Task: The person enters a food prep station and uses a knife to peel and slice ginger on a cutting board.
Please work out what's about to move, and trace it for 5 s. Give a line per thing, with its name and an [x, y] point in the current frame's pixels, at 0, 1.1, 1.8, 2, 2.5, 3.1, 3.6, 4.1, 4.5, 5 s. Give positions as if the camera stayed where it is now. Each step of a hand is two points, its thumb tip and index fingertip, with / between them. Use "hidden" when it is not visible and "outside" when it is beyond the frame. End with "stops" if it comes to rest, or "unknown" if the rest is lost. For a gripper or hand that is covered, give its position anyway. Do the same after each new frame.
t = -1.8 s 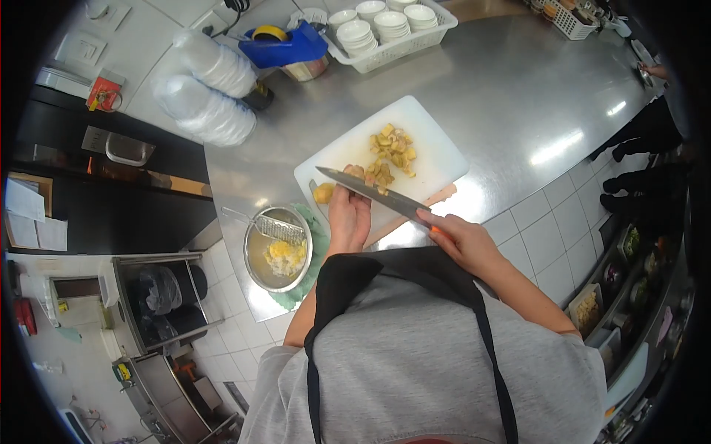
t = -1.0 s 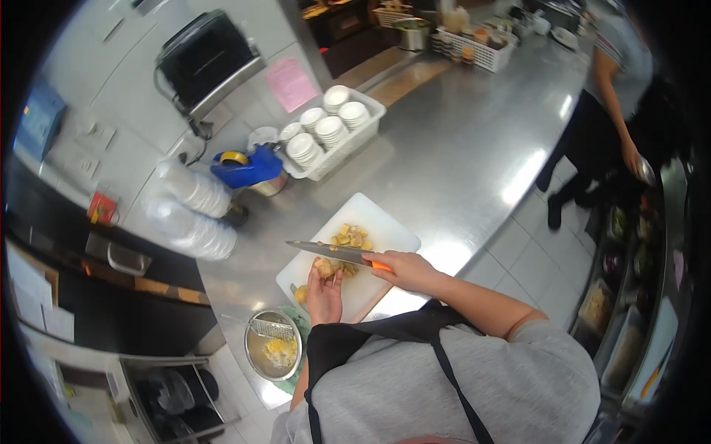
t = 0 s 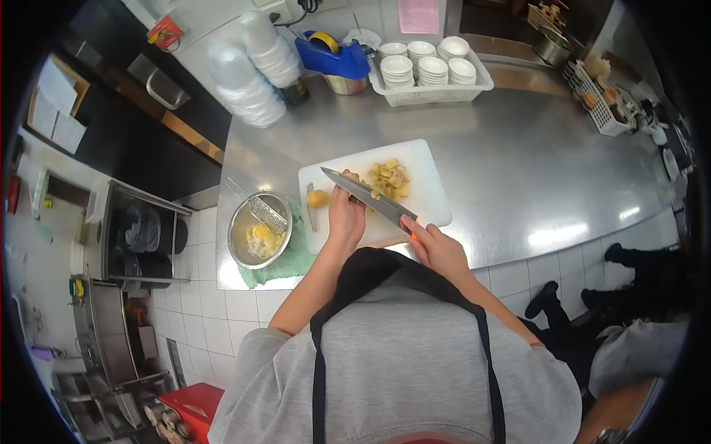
large knife with orange handle: [383, 205] [398, 194] [398, 206] [381, 222] [383, 217] [382, 217] [385, 196] [380, 213] [375, 221] [385, 200]
small piece of ginger: [350, 178] [370, 197] [366, 193] [355, 181] [360, 184] [358, 181] [374, 199] [366, 193] [360, 189] [369, 205]
left hand: [346, 180]/[349, 170] [358, 194]/[370, 191] [352, 185]/[365, 187] [345, 178]/[358, 179] [356, 184]/[365, 180] [354, 182]/[363, 177] [362, 191]/[373, 186] [359, 184]/[371, 178] [353, 189]/[366, 180] [363, 199]/[373, 193]
right hand: [412, 242]/[405, 220] [415, 238]/[415, 214] [415, 252]/[414, 227] [408, 262]/[404, 238] [407, 257]/[404, 233] [404, 258]/[401, 233] [402, 237]/[402, 213] [405, 254]/[402, 231] [399, 264]/[397, 240] [402, 239]/[402, 217]

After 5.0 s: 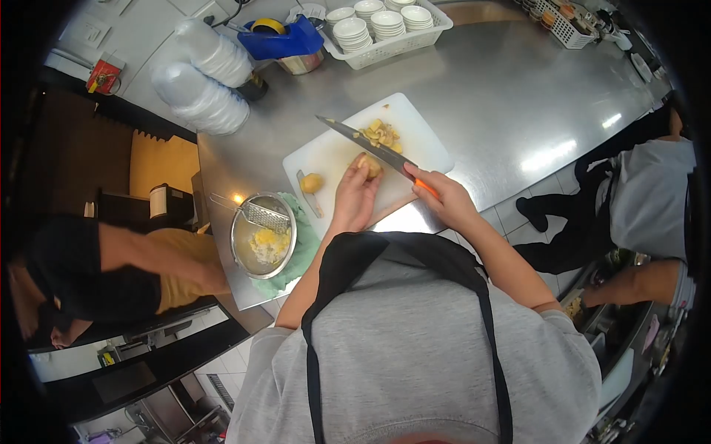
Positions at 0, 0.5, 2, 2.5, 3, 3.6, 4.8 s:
large knife with orange handle: [386, 154] [395, 180] [385, 171] [391, 152] [389, 177] [401, 161] [396, 185]
small piece of ginger: [370, 166] [353, 155] [350, 150] [375, 165] [352, 154] [361, 156] [349, 157]
left hand: [361, 162]/[370, 153] [344, 152]/[352, 146] [347, 152]/[352, 144] [359, 160]/[371, 154] [345, 158]/[355, 150] [348, 158]/[354, 146] [342, 160]/[347, 152]
right hand: [417, 188]/[409, 166] [437, 214]/[424, 190] [426, 204]/[416, 179] [424, 190]/[416, 166] [426, 208]/[415, 186] [430, 194]/[422, 174] [437, 215]/[423, 194]

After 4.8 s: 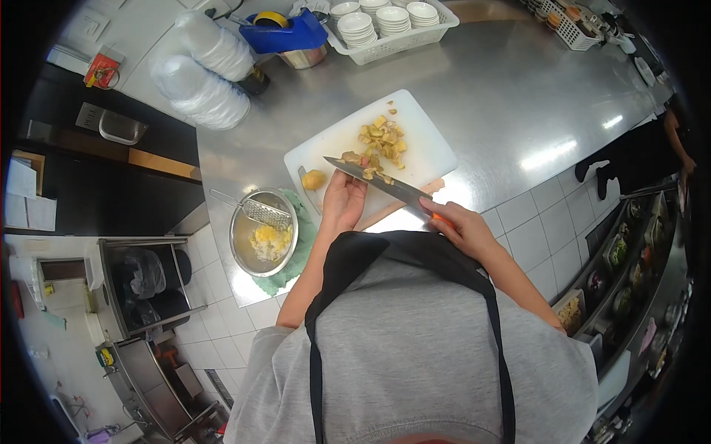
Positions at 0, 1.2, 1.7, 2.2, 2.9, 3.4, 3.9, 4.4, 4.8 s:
large knife with orange handle: [397, 190] [394, 187] [389, 171] [391, 176] [393, 179] [391, 181] [392, 178] [396, 163] [396, 187]
small piece of ginger: [351, 159] [351, 157] hidden hidden [351, 145] [348, 147] [356, 150] [365, 152] [356, 152]
left hand: [343, 162]/[349, 154] [347, 161]/[350, 154] [361, 161]/[361, 151] [359, 159]/[356, 147] [338, 152]/[349, 141] [339, 154]/[349, 144] [356, 158]/[360, 148] [357, 157]/[365, 145] [346, 154]/[359, 147]
right hand: [436, 223]/[423, 200] [429, 219]/[419, 197] [422, 205]/[415, 180] [425, 212]/[418, 186] [431, 220]/[422, 193] [426, 218]/[419, 192] [425, 215]/[418, 190] [426, 202]/[420, 176] [432, 223]/[422, 197]

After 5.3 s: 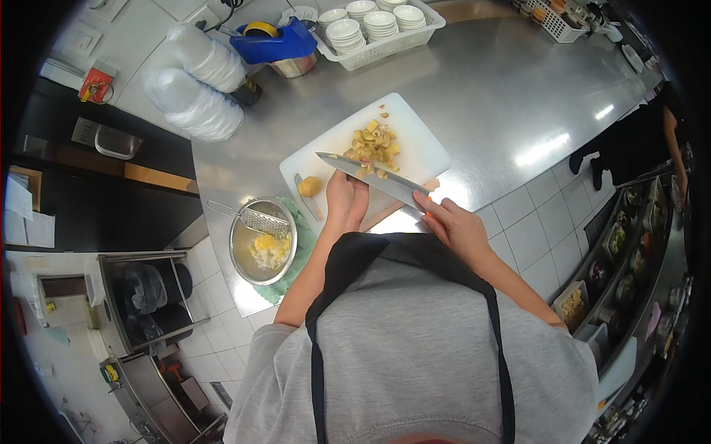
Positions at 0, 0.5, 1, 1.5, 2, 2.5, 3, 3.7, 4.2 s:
large knife with orange handle: [389, 185] [380, 179] [374, 157] [382, 182] [383, 179] [396, 151] [402, 161] [395, 190] [418, 153]
small piece of ginger: [351, 157] [355, 157] [359, 158] [346, 149] [343, 149] [367, 157] [377, 166] [352, 154] [352, 175]
left hand: [345, 161]/[355, 151] [349, 163]/[356, 154] [349, 158]/[356, 145] [339, 157]/[346, 146] [338, 156]/[341, 147] [358, 162]/[364, 148] [370, 168]/[369, 153] [343, 157]/[354, 151] [351, 178]/[346, 167]
right hand: [426, 219]/[418, 194] [411, 208]/[403, 185] [408, 187]/[396, 167] [422, 218]/[412, 191] [421, 214]/[412, 187] [423, 186]/[417, 163] [431, 205]/[425, 179] [433, 226]/[422, 200] [443, 195]/[438, 171]

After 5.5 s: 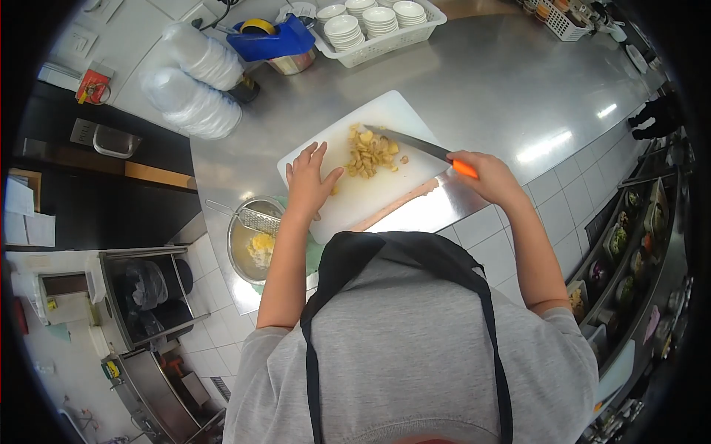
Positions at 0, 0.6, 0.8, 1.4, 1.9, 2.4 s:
large knife with orange handle: [429, 149] [469, 163] [438, 168] [389, 187] [392, 127] [395, 137]
left hand: [343, 173]/[324, 143] [365, 166]/[353, 141] [338, 174]/[328, 152] [305, 197]/[293, 169] [265, 208]/[254, 186] [243, 236]/[235, 218]
right hand: [461, 174]/[455, 155] [497, 202]/[493, 178] [470, 200]/[468, 180] [419, 209]/[417, 199] [422, 159]/[418, 139] [350, 185]/[339, 169]

